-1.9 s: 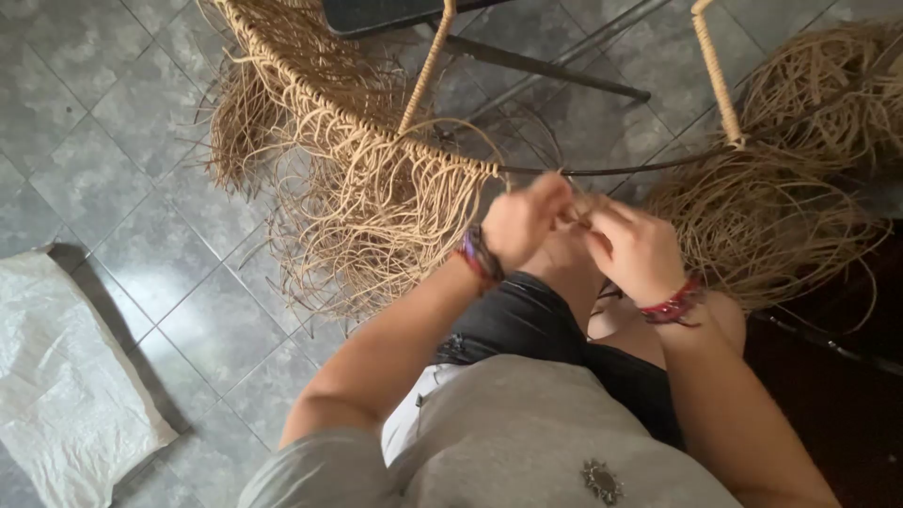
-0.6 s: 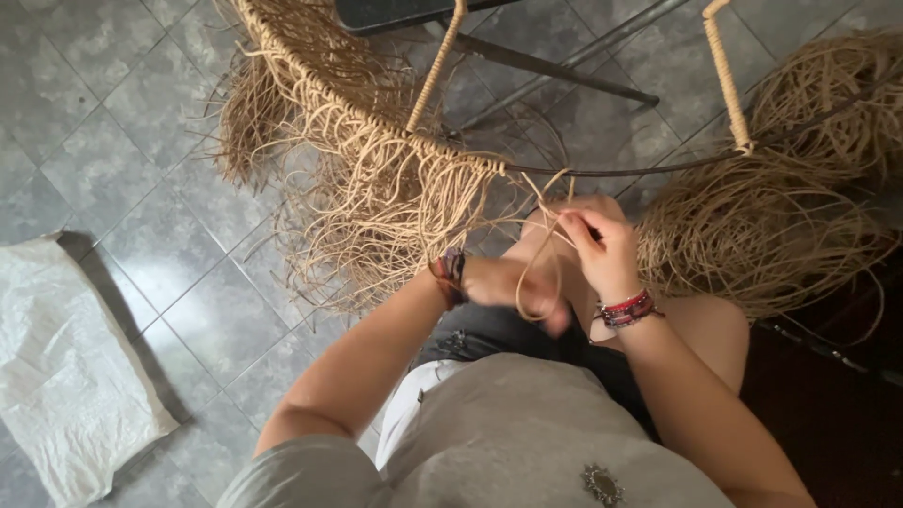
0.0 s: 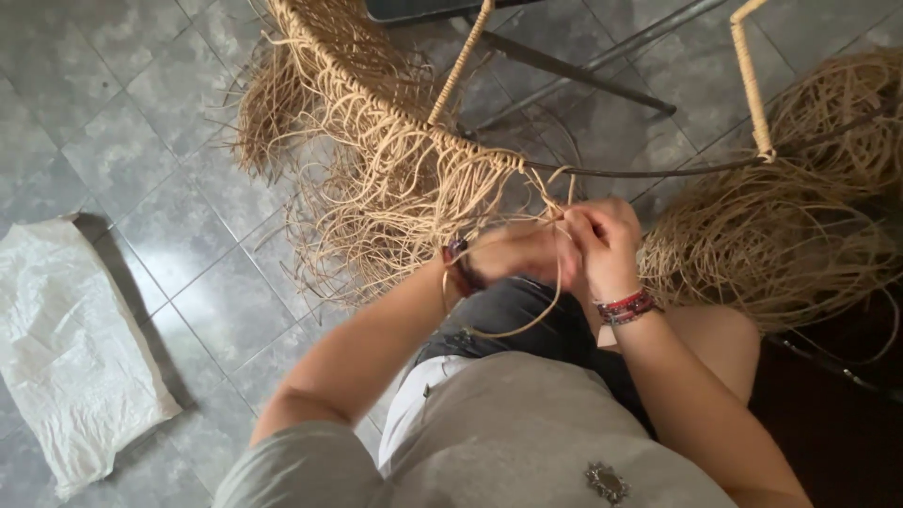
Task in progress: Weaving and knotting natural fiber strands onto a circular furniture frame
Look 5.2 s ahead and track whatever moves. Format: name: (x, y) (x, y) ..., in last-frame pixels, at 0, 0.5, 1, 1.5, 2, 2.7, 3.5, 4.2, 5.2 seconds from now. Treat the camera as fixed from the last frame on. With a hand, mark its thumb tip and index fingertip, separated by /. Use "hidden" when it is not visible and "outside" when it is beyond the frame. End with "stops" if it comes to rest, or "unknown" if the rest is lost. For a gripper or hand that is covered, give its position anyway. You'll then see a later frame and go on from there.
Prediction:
tan fiber strand: (547, 219) (546, 223) (534, 222) (528, 209) (530, 207) (538, 180) (531, 215) (533, 181) (541, 175)
left hand: (578, 249)/(576, 269) (557, 323)/(565, 330) (522, 317)/(514, 333) (537, 237)/(528, 241) (533, 197)/(523, 197) (538, 66)/(527, 75) (518, 208)/(517, 179) (542, 147)/(537, 125) (538, 153)/(538, 147)
right hand: (571, 210)/(567, 210) (565, 211)/(563, 212) (540, 214)/(535, 211) (539, 214)/(532, 212) (538, 220)/(530, 219) (547, 232)/(540, 241) (532, 252)/(515, 261) (539, 187)/(535, 191) (540, 179)/(533, 192)

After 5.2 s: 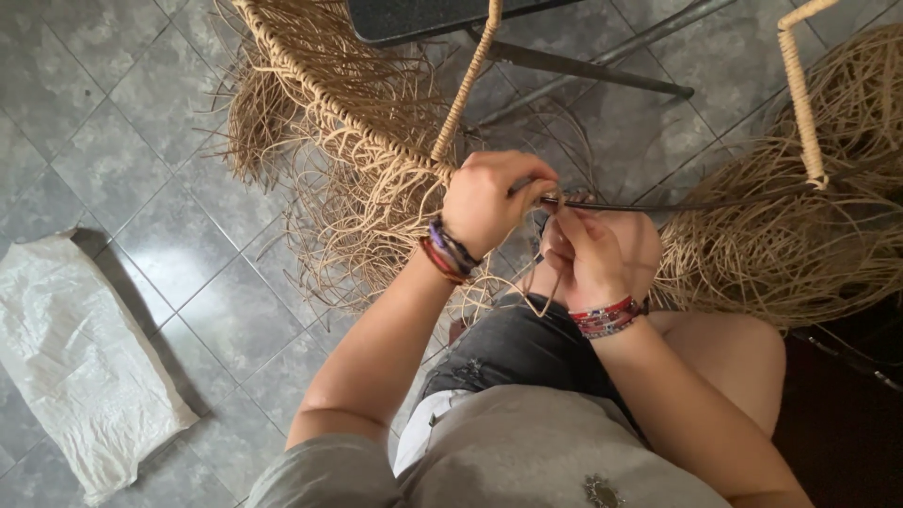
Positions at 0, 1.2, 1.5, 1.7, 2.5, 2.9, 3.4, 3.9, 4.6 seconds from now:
tan fiber strand: (559, 205) (574, 206) (573, 206) (566, 206) (568, 203) (567, 204) (573, 215) (573, 229) (573, 214)
left hand: (556, 184)/(555, 177) (572, 188)/(564, 185) (578, 201)/(565, 189) (574, 197)/(560, 191) (573, 202)/(561, 195) (568, 200)/(560, 192) (571, 204)/(566, 198) stops
right hand: (557, 205)/(549, 220) (574, 209)/(576, 220) (561, 205)/(566, 222) (560, 208)/(563, 227) (562, 204)/(557, 215) (562, 206)/(554, 215) (577, 225)/(574, 243) (571, 250)/(563, 258) (581, 206)/(584, 261)

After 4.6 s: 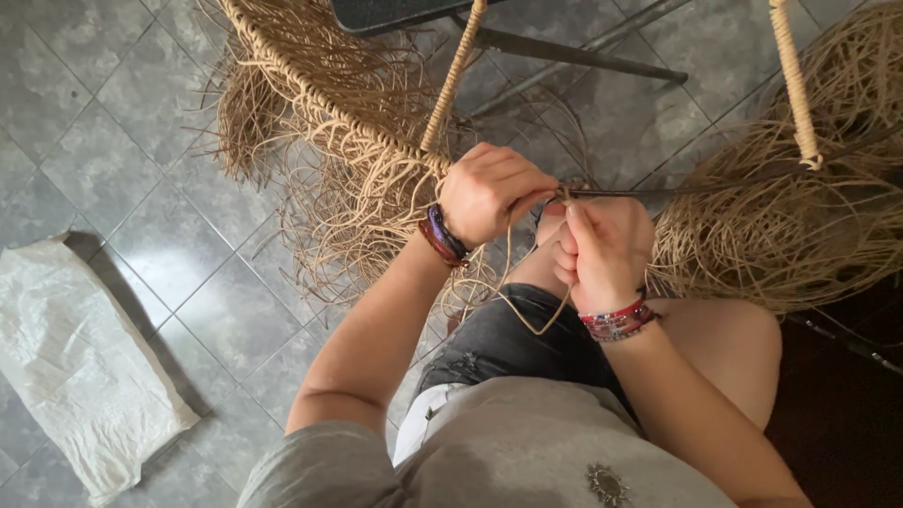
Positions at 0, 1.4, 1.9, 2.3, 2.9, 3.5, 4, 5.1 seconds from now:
tan fiber strand: (563, 200) (533, 215) (511, 200) hidden hidden hidden hidden hidden
tan fiber strand: hidden hidden hidden hidden hidden (830, 296) (842, 375) (716, 345)
left hand: (553, 192)/(552, 186) (513, 238)/(522, 266) (496, 242)/(498, 235) (596, 295)/(589, 288) (875, 313)/(872, 296) (786, 313)/(778, 317) (851, 358)/(837, 362) (671, 299)/(660, 302)
right hand: (571, 192)/(576, 248) (554, 189)/(554, 181) (536, 194)/(573, 200) (658, 253)/(644, 231) (846, 349)/(855, 337) (828, 296)/(804, 316) (867, 417)/(826, 381) outside

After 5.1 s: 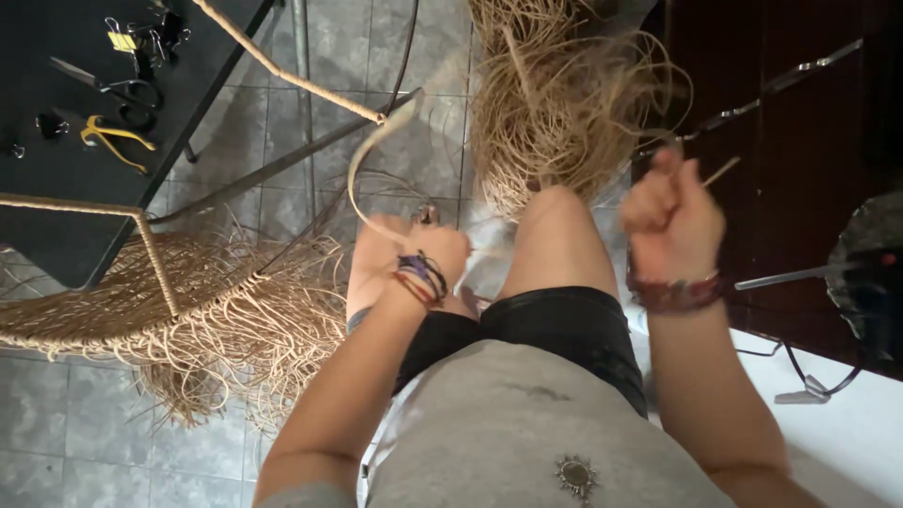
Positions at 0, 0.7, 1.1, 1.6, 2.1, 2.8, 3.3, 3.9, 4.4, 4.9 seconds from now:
tan fiber strand: (487, 254) (557, 252) (570, 228) (576, 216) (568, 242) (485, 202) (449, 260) (461, 259) (431, 248) (412, 293)
left hand: (459, 247)/(463, 253) (506, 258)/(501, 261) (567, 245)/(580, 229) (560, 181)/(586, 195) (515, 258)/(533, 227) (486, 269)/(496, 263) (440, 274)/(477, 246) (384, 253)/(379, 210) (364, 296)/(369, 287) (425, 307)/(391, 257)
right hand: (691, 160)/(661, 154) (637, 174)/(612, 178) (592, 203)/(575, 212) (572, 237)/(565, 221) (587, 187)/(569, 203) (455, 195)/(453, 241) (440, 286)/(443, 281) (484, 262)/(481, 274) (506, 236)/(514, 237) (420, 295)/(432, 291)

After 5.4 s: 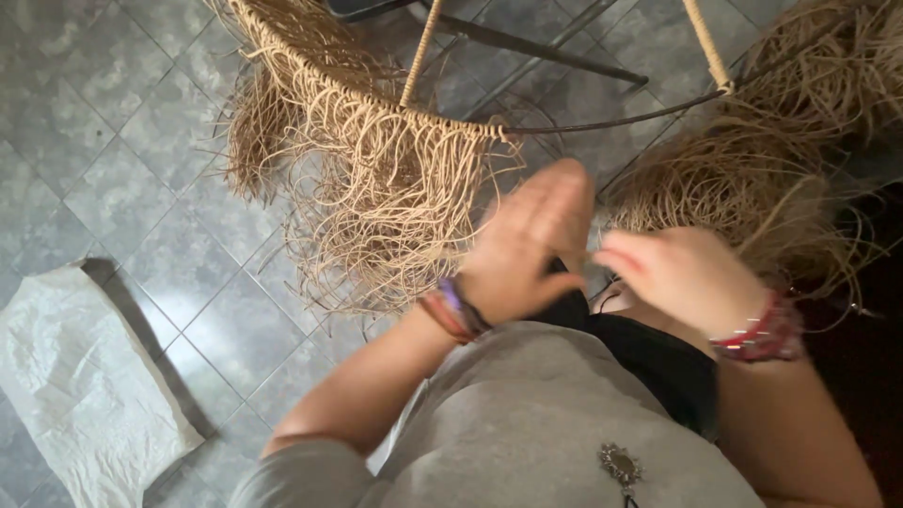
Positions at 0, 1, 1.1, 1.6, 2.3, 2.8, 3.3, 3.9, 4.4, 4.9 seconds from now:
tan fiber strand: (590, 257) (575, 218) (576, 216) (564, 206) (544, 123) (575, 157) (586, 150) (562, 164) (552, 170) (549, 181)
left hand: (591, 284)/(578, 178) (494, 211)/(484, 211) (485, 202)/(475, 201) (463, 201)/(459, 215) (554, 181)/(534, 130) (589, 222)/(582, 224) (582, 121)/(574, 112) (566, 185)/(567, 213) (528, 200)/(539, 216) (561, 275)/(566, 287)
right hand: (603, 262)/(623, 270) (670, 242)/(667, 250) (668, 246)/(666, 242) (666, 226)/(680, 234) (565, 107)/(564, 110) (594, 193)/(585, 182) (604, 144)/(599, 134) (571, 165)/(569, 162) (560, 164)/(562, 164) (558, 163)/(557, 167)

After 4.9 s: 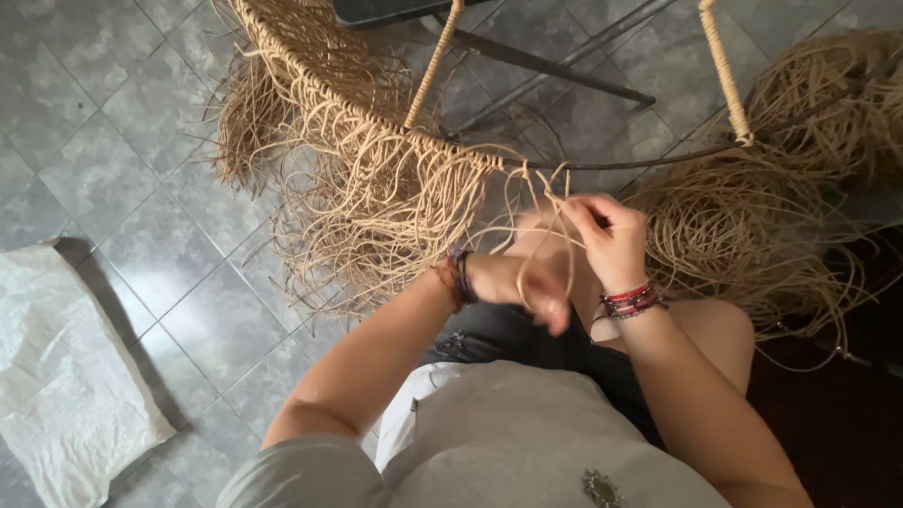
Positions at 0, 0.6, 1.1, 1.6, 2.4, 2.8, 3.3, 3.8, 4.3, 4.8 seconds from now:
tan fiber strand: (556, 219) (546, 214) (541, 221) (530, 220) (518, 210) (537, 188) (529, 194) (519, 207) (515, 197) (496, 200)
left hand: (561, 318)/(565, 329) (558, 301)/(554, 316) (532, 337)/(517, 349) (539, 273)/(534, 291) (516, 245)/(504, 228) (532, 160)/(524, 162) (521, 90)/(541, 132) (465, 62)/(484, 115) (509, 216)/(508, 252) (498, 243)/(512, 233)
right hand: (566, 201)/(566, 204) (560, 200)/(563, 199) (556, 200)/(557, 204) (544, 202)/(541, 210) (518, 209)/(523, 206) (548, 195)/(543, 187) (541, 223)/(524, 247) (522, 243)/(533, 276) (530, 234)/(547, 236) (516, 179)/(498, 152)

